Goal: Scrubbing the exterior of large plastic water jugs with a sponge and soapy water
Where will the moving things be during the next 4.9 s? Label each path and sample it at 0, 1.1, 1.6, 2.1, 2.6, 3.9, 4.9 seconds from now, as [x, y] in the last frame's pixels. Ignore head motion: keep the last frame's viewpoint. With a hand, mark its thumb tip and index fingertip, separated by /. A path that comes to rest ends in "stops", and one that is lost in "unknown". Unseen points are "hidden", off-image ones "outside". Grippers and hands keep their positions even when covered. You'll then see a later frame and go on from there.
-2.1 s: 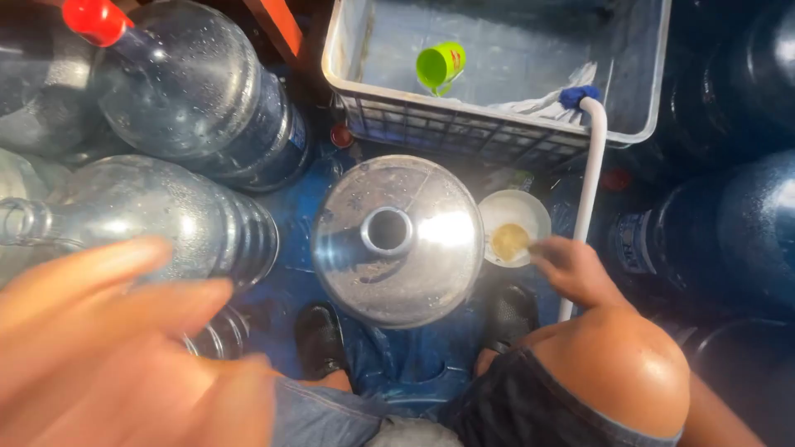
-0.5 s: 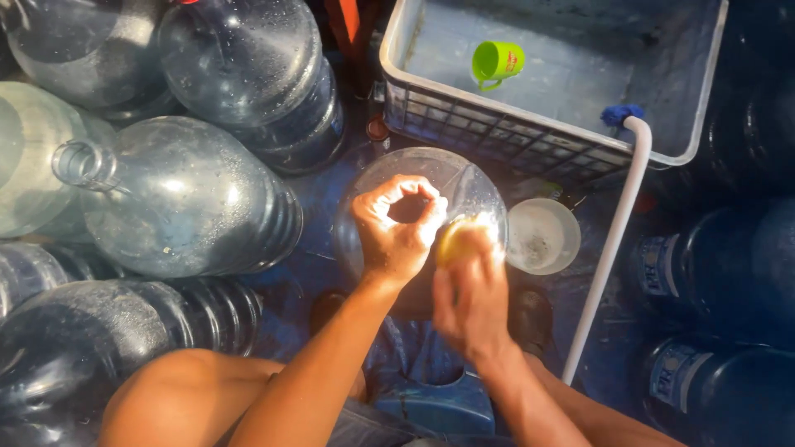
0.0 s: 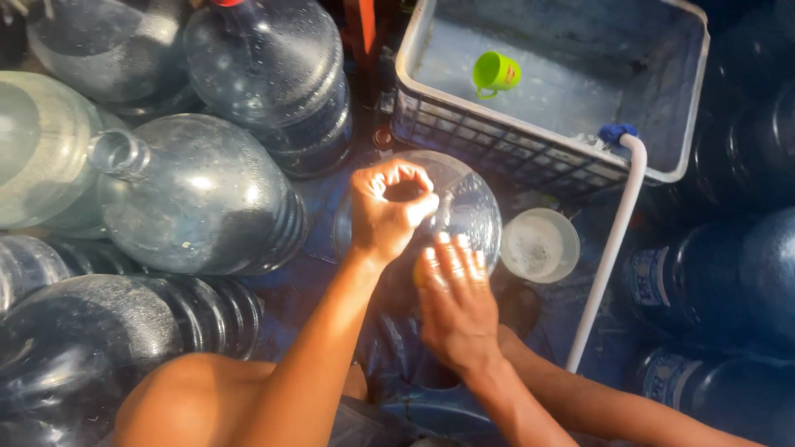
large clear blue water jug: [417, 231] [415, 244] [401, 242] [416, 259] [407, 255] [394, 261] [406, 245]
yellow sponge: [437, 263] hidden [479, 227] hidden hidden hidden [451, 287]
left hand: [431, 195]/[430, 190] [415, 231]/[414, 218] [380, 189]/[380, 180] [406, 236]/[410, 228] [422, 226]/[423, 219] [407, 226]/[412, 208] [364, 187]/[360, 174]
right hand: [430, 278]/[429, 245] [425, 263]/[420, 226] [471, 250]/[470, 208] [449, 272]/[458, 229] [450, 281]/[451, 239] [451, 247]/[445, 213] [421, 306]/[429, 270]

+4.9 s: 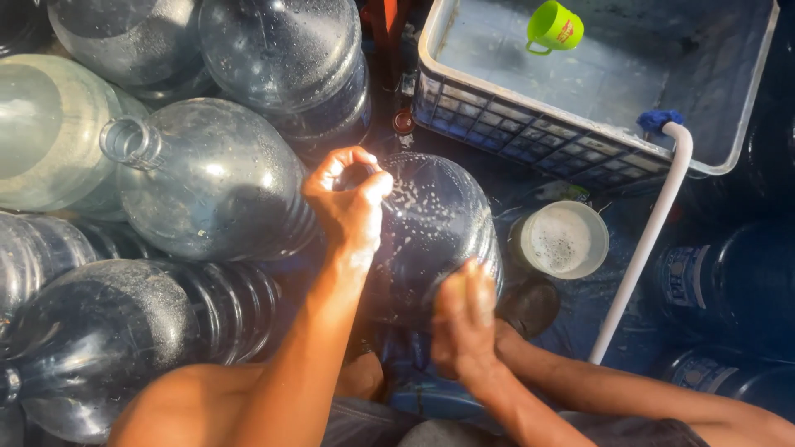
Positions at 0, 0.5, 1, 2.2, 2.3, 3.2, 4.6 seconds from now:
large clear blue water jug: [420, 241] [419, 251] [415, 267] [419, 277] [420, 272] [431, 236] [428, 239]
yellow sponge: [465, 286] [477, 230] [488, 256] hidden hidden hidden hidden
left hand: [380, 179]/[375, 165] [406, 228]/[401, 211] [412, 221]/[402, 203] [404, 245]/[392, 220] [393, 223]/[376, 196] [368, 177]/[346, 158] [387, 155]/[377, 145]
right hand: [433, 303]/[443, 268] [456, 257]/[456, 221] [483, 254]/[482, 217] [459, 205]/[439, 201] [505, 217]/[486, 209] [555, 254]/[555, 261] [480, 259]/[466, 221]

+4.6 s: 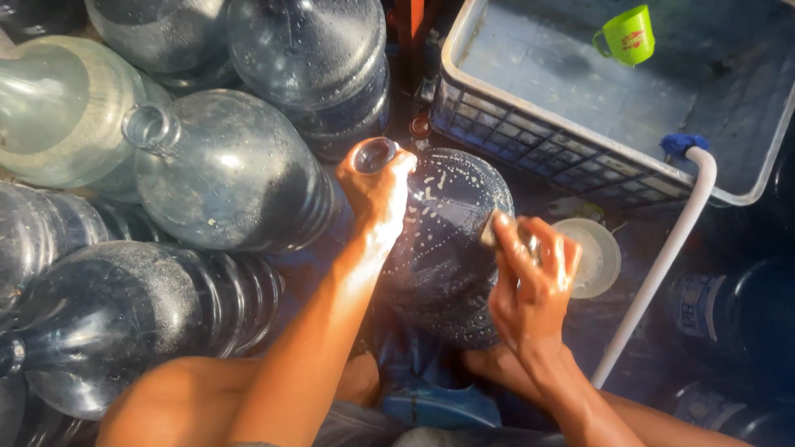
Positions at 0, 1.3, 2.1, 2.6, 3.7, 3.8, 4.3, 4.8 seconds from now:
large clear blue water jug: [440, 242] [425, 254] [427, 263] [430, 256] [431, 263] [429, 269] [433, 251] [429, 251]
small brownish scouring pad: [493, 231] [476, 273] [488, 234] [439, 281] [409, 289] [469, 237] [445, 279] [468, 277]
left hand: [406, 158]/[397, 148] [396, 172]/[387, 161] [395, 187]/[398, 175] [396, 220]/[396, 198] [404, 227]/[405, 204] [406, 228]/[409, 205] [392, 166]/[387, 156] [382, 165]/[365, 153]
right hand: [490, 264]/[478, 226] [489, 279]/[471, 255] [496, 267]/[480, 232] [483, 301]/[450, 259] [449, 320]/[412, 278] [483, 273]/[458, 236] [474, 297]/[458, 268] [476, 294]/[458, 265]

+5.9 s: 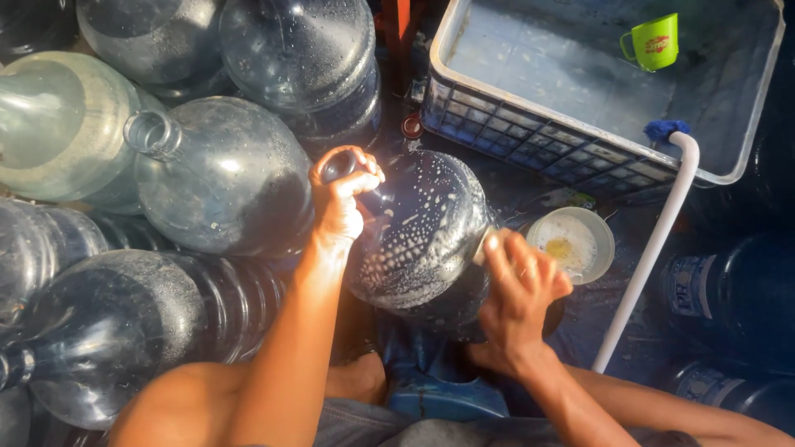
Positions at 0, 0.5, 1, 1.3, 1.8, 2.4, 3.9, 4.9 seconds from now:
large clear blue water jug: [420, 238] [426, 237] [419, 243] [426, 239] [419, 255] [413, 250] [410, 250] [407, 242]
small brownish scouring pad: [486, 246] [434, 265] [413, 233] [391, 277] [552, 240] [427, 247] [429, 209] [440, 251]
left hand: [369, 183]/[365, 162] [372, 177]/[368, 161] [385, 184]/[376, 167] [382, 184]/[371, 167] [374, 188]/[362, 157] [371, 166]/[352, 147] [360, 164]/[348, 153] [350, 165]/[333, 152]
right hand: [486, 280]/[473, 247] [465, 285]/[442, 248] [459, 262]/[408, 228] [441, 286]/[391, 267] [552, 256]/[554, 241] [467, 282]/[446, 243] [446, 256]/[411, 213] [449, 279]/[426, 244]

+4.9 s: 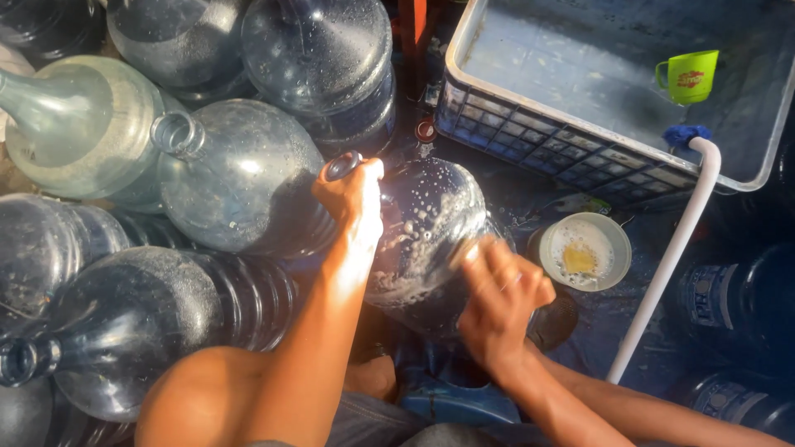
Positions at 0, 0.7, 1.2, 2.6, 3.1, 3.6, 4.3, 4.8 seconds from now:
large clear blue water jug: [429, 243] [436, 249] [440, 247] [440, 255] [442, 251] [438, 260] [452, 229] [440, 241]
small brownish scouring pad: [465, 253] [450, 284] [497, 224] [461, 223] [461, 250] [576, 241] [451, 251] [488, 202]
left hand: [375, 167]/[357, 154] [379, 174]/[365, 159] [394, 190]/[392, 168] [407, 198]/[402, 172] [401, 175]/[387, 158] [398, 207]/[385, 177] [408, 168]/[386, 144] [396, 171]/[382, 157]
right hand: [473, 281]/[452, 246] [459, 305]/[442, 284] [500, 267]/[487, 230] [488, 266]/[455, 222] [475, 286]/[453, 247] [578, 264]/[571, 235] [499, 269]/[514, 233] [489, 245]/[465, 203]

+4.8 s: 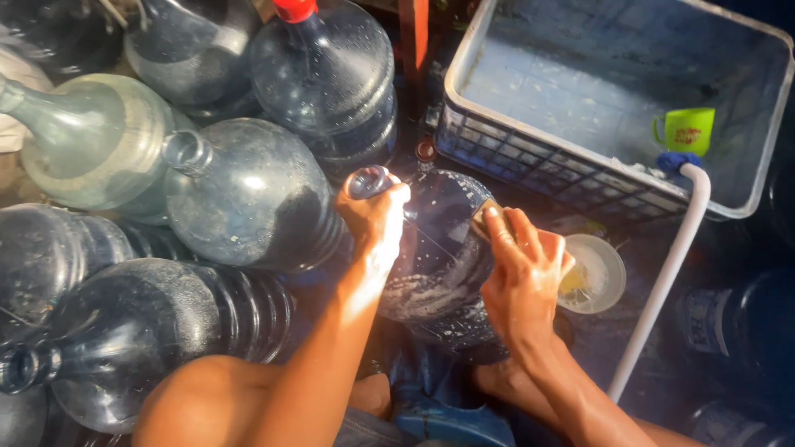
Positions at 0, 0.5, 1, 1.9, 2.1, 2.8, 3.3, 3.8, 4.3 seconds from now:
small brownish scouring pad: [484, 219] [458, 284] [479, 243] [441, 292] [493, 231] [444, 256] [455, 211] [564, 251] [572, 241]
left hand: [397, 188]/[384, 174] [385, 185]/[375, 172] [390, 188]/[372, 171] [384, 191]/[374, 173] [390, 201]/[389, 182] [403, 209]/[403, 184] [417, 225]/[411, 196] [410, 225]/[407, 189] [393, 184]/[373, 159]
right hand: [486, 260]/[462, 219] [470, 306]/[457, 276] [487, 279]/[471, 247] [471, 302]/[454, 282] [493, 277]/[488, 239] [478, 295]/[449, 251] [475, 252]/[439, 221] [567, 267]/[561, 239] [562, 257]/[565, 233]

